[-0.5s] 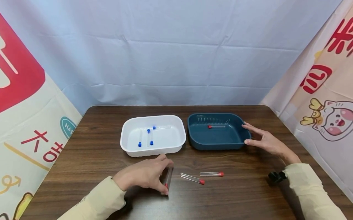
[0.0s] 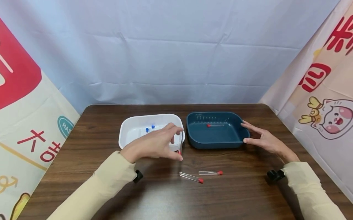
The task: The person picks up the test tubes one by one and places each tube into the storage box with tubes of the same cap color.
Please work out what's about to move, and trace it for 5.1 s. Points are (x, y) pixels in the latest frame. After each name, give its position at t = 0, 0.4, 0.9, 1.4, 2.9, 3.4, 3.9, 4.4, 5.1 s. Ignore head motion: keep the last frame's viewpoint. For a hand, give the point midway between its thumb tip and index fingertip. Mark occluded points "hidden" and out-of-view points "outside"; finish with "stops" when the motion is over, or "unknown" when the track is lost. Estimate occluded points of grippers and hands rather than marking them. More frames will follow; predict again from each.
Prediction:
clear test tube with red cap: (181, 142) (193, 126) (201, 119) (203, 118) (206, 123) (204, 133) stops
left hand: (188, 144) (200, 128) (207, 120) (210, 119) (212, 124) (211, 121) (213, 118) (212, 128) (199, 159)

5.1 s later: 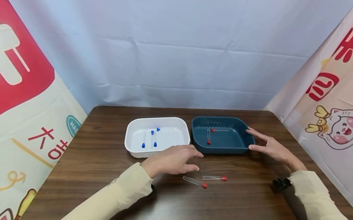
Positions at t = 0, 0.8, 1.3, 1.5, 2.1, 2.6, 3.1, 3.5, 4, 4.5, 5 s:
clear test tube with red cap: (195, 182) (195, 182) (195, 182) (196, 182) (196, 183) (192, 181) (187, 178) stops
left hand: (205, 163) (198, 173) (197, 178) (198, 179) (197, 182) (192, 182) (188, 181) (189, 182) (191, 183) (194, 175) (195, 178)

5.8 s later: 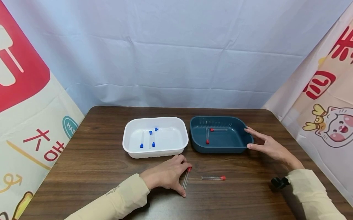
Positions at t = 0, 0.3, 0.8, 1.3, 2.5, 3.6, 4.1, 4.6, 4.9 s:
clear test tube with red cap: (186, 179) (189, 178) (201, 164) (209, 141) (204, 126) (207, 129) (206, 133) (205, 137) (205, 137)
left hand: (193, 180) (196, 179) (208, 164) (215, 142) (210, 126) (212, 129) (211, 128) (213, 126) (215, 125)

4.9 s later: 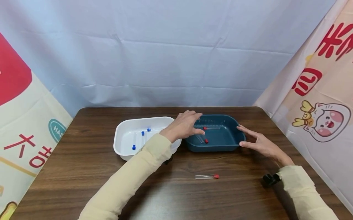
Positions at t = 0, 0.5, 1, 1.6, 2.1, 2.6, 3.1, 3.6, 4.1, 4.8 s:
left hand: (207, 124) (211, 131) (215, 155) (213, 167) (215, 173) (213, 176) stops

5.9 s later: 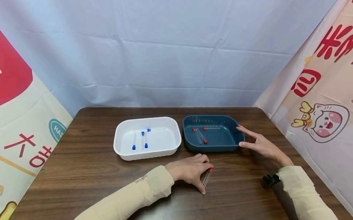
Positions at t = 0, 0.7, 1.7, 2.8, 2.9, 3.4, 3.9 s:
clear test tube with red cap: (207, 178) (214, 173) (214, 131) (208, 128) (208, 128) stops
left hand: (213, 180) (221, 175) (220, 132) (213, 130) (213, 131) (213, 133) (212, 134)

